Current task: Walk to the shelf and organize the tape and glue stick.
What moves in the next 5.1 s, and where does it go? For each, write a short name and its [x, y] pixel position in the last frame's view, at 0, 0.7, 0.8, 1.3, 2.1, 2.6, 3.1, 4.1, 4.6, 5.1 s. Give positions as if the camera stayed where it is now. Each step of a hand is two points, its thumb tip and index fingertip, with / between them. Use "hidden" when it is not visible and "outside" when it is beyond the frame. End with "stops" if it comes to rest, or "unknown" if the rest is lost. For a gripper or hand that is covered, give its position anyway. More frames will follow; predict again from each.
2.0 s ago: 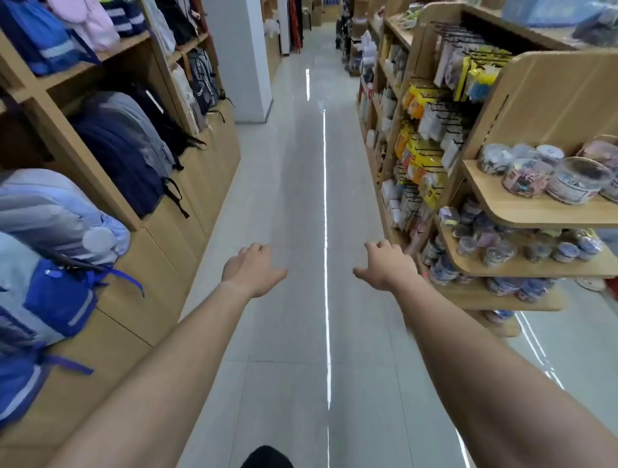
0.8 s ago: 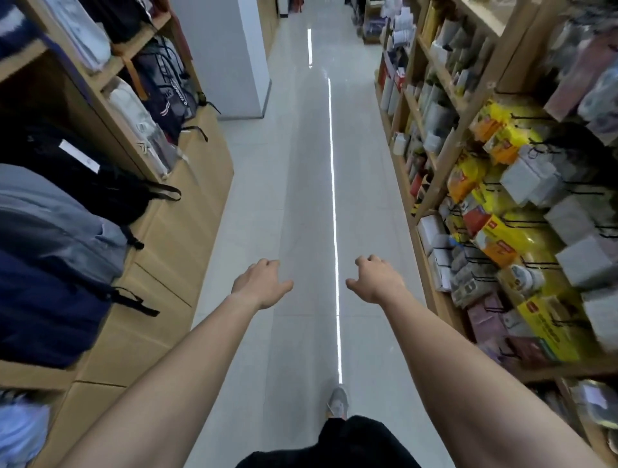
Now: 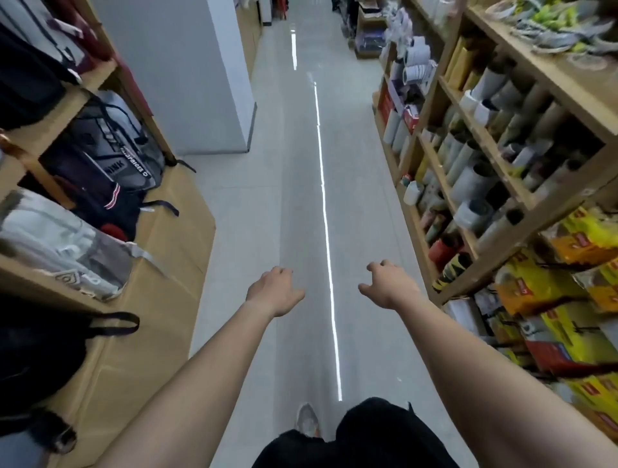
left hand: [299, 288]/[289, 272] [351, 135]/[341, 130] [356, 123]/[346, 120] [367, 77]/[360, 76] [445, 12]/[449, 7] [491, 6]/[505, 2] [485, 10]/[494, 5] [498, 11]/[507, 8] outside [531, 11]/outside
right hand: [362, 283]/[371, 268] [388, 138]/[393, 136] [392, 125]/[398, 124] [394, 83]/[401, 84] [450, 18]/[459, 17] [498, 3]/[514, 2] [495, 15]/[508, 18] outside outside outside/[598, 3]

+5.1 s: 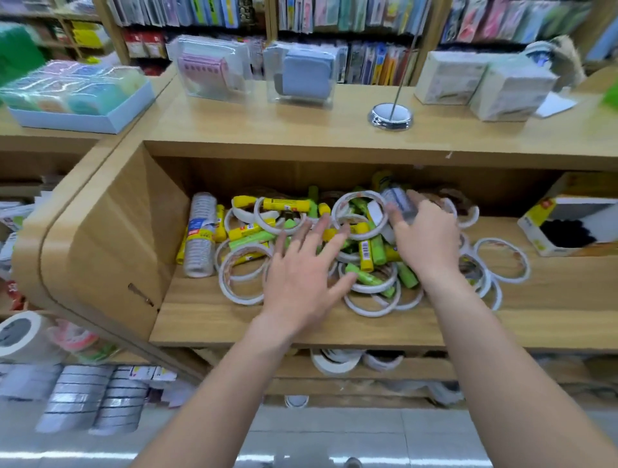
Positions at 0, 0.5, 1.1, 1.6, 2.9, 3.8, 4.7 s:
long wrapped stack of tape rolls: [201, 234] [201, 234] [201, 234] [201, 234] [201, 234] [201, 263] [185, 262]
short wrapped stack of tape rolls: [397, 201] [340, 208] [216, 211] [216, 211] [209, 228] [237, 251] [213, 251]
white tape ring: [247, 274] [247, 274] [245, 272] [295, 267] hidden hidden hidden
small yellow glue stick: [182, 248] [182, 248] [182, 248] [182, 248] [182, 248] [182, 248] [166, 326]
left hand: [354, 270]/[344, 225] [316, 254]/[306, 218] [213, 278]/[207, 251] [228, 269]/[221, 237] [213, 246]/[204, 235] [193, 292]/[186, 270] [154, 349]/[152, 333]
right hand: [393, 201]/[411, 193] [344, 225]/[358, 203] [219, 275]/[229, 235] [271, 281]/[287, 236] [255, 285]/[268, 261] [229, 267]/[228, 243] [184, 302]/[184, 241]

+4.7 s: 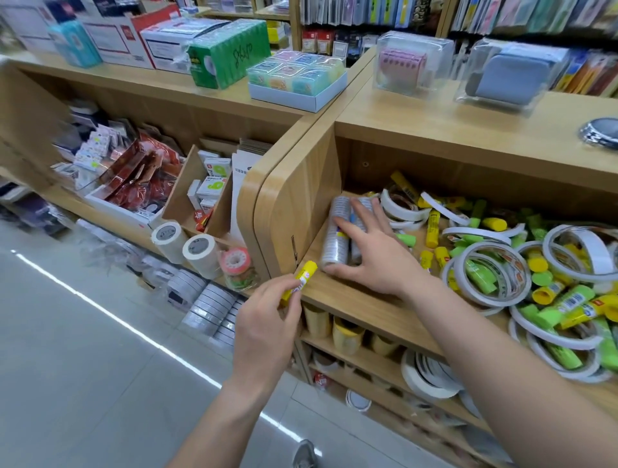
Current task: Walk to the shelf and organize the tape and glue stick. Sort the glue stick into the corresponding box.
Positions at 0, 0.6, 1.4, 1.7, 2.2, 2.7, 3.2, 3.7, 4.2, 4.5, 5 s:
long wrapped stack of tape rolls: [337, 232] [335, 221] [337, 210] [338, 208] [338, 209] [338, 208] [344, 223] stops
thin white tape ring: [390, 240] [390, 240] [390, 240] [390, 240] [396, 242] [406, 250] [415, 256] stops
small yellow glue stick: [300, 280] [354, 250] hidden hidden hidden hidden hidden hidden hidden hidden hidden
yellow glue stick: hidden hidden hidden hidden hidden hidden [456, 268] [443, 282] outside outside outside
left hand: [295, 293]/[298, 280] [330, 258]/[333, 251] [356, 253]/[361, 244] [355, 249]/[359, 241] [353, 241]/[349, 235] [353, 241]/[350, 226] [450, 299]/[439, 260] [435, 288]/[434, 276] [617, 330]/outside [606, 303]/[599, 294] outside
right hand: [325, 265]/[335, 214] [380, 249]/[378, 217] [368, 257]/[373, 222] [405, 270]/[412, 233] [369, 244]/[383, 201] [377, 240]/[387, 208] [506, 308]/[536, 274] [509, 317]/[515, 290] outside outside outside

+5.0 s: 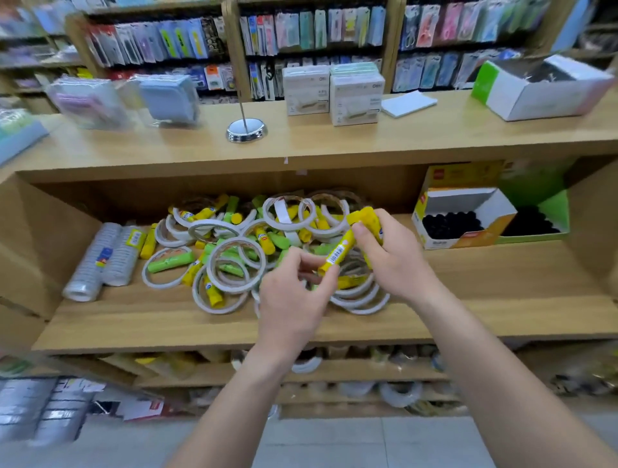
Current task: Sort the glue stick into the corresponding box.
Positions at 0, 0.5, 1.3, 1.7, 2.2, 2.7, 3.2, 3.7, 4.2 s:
yellow glue stick: [368, 221] [480, 255] [546, 264] [546, 264] [546, 264] [546, 264] [546, 264] [537, 272] [515, 260]
yellow glue stick: [339, 252] [485, 268] [540, 271] [540, 271] [540, 271] [540, 271] [540, 271] [535, 281] [515, 271]
yellow glue stick: hidden hidden [476, 274] [476, 274] [476, 274] [476, 274] [476, 274] [466, 257] [452, 276]
yellow glue stick: hidden hidden [371, 282] [371, 282] [371, 282] [371, 282] [371, 282] [371, 282] [384, 310]
left hand: [336, 268]/[323, 269] [425, 276]/[418, 268] [357, 304]/[335, 289] [358, 300]/[336, 287] [355, 285]/[346, 280] [357, 288]/[349, 275] [378, 302]/[360, 252] [354, 272]/[353, 247] [399, 315]/[378, 307]
right hand: [355, 222]/[358, 239] [456, 262]/[463, 249] [369, 286]/[370, 254] [368, 260]/[370, 243] [370, 278]/[366, 251] [376, 277]/[379, 248] [395, 289]/[388, 251] [428, 290]/[424, 261] [413, 281]/[409, 263]

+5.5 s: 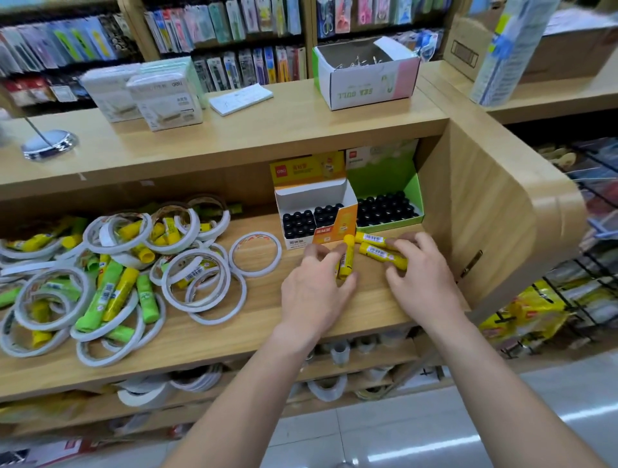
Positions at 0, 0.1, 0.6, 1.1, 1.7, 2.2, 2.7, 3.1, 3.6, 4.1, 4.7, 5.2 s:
yellow glue stick: [377, 240] [378, 241] [412, 244] [418, 230] [427, 235] stops
yellow glue stick: [382, 255] [374, 252] [396, 248] [405, 238] [418, 242] stops
yellow glue stick: [347, 255] [345, 254] [384, 247] [393, 243] [406, 241] stops
yellow glue stick: [337, 267] [335, 269] [370, 247] [381, 245] [388, 244] stops
green glue stick: [100, 297] [100, 297] [100, 297] [100, 297] [100, 297] [100, 297] [109, 286] [54, 265] [44, 255] [12, 261] [62, 249] [97, 215]
yellow glue stick: [120, 293] [120, 293] [120, 293] [120, 293] [120, 293] [120, 293] [124, 285] [71, 264] [56, 250] [26, 256] [72, 257] [107, 223]
green glue stick: [148, 297] [148, 297] [148, 297] [148, 297] [148, 297] [146, 299] [156, 281] [152, 236] [114, 248] [95, 240] [109, 251] [158, 222]
left hand: [357, 267]/[343, 241] [357, 269]/[338, 238] [376, 270]/[376, 243] [365, 268]/[380, 252] [125, 317]/[127, 306] [113, 295]/[95, 280] [127, 289]/[105, 272] [71, 266]/[57, 250] [47, 261]/[40, 250] [15, 265]/[16, 251] [72, 260]/[51, 236] [104, 231]/[89, 200]
right hand: [390, 267]/[389, 244] [378, 261]/[383, 240] [402, 255]/[407, 242] [388, 264]/[401, 233] [194, 290]/[196, 276] [132, 312]/[143, 286] [159, 288]/[153, 273] [159, 247]/[150, 224] [125, 254]/[110, 224] [87, 253]/[105, 237] [104, 264]/[116, 249] [148, 230]/[158, 211]

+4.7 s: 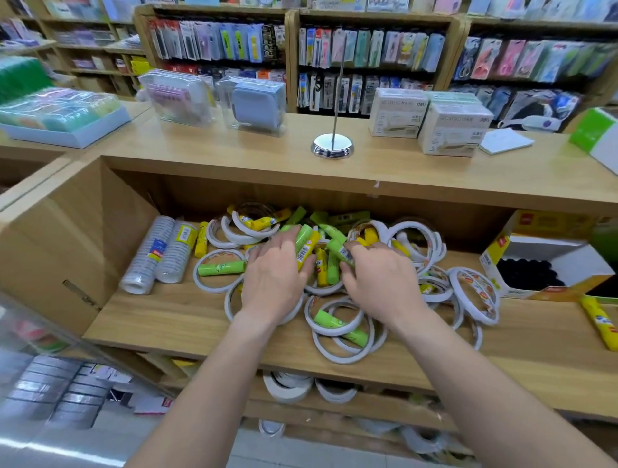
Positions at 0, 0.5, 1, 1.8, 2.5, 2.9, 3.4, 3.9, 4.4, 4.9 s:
green glue stick: [302, 238] [346, 217] [361, 240] [325, 219] [333, 236] [549, 318] [576, 321] [595, 320] [590, 336] [547, 317]
yellow glue stick: [308, 248] [351, 226] [366, 253] [331, 222] [339, 244] [560, 327] [576, 348] outside outside [564, 330]
green glue stick: [342, 252] [386, 236] [393, 241] [371, 257] [419, 247] [615, 352] [609, 326] outside stops
yellow glue stick: hidden [363, 249] [358, 238] [348, 217] [374, 232] [503, 287] outside outside outside outside
yellow glue stick: hidden [365, 259] [380, 265] [369, 266] [401, 252] [592, 348] [584, 334] [610, 332] stops
orange and white glue stick display box: [543, 264] [543, 264] [543, 264] [543, 264] [543, 264] [543, 264] [543, 264] [543, 264] [555, 260] [551, 258]
left hand: [312, 252]/[293, 223] [349, 233]/[339, 200] [372, 257]/[359, 230] [337, 230]/[326, 212] [351, 251]/[348, 237] [562, 335]/[534, 315] [601, 358]/[553, 303] [599, 335]/[567, 313] [593, 346]/[582, 315] [551, 322]/[543, 305]
right hand: [344, 264]/[350, 252] [385, 243]/[392, 226] [394, 244]/[394, 227] [375, 262]/[369, 239] [408, 254]/[405, 236] [600, 353]/[605, 352] [613, 362]/[601, 341] outside/[617, 350] outside [569, 361]/[573, 341]

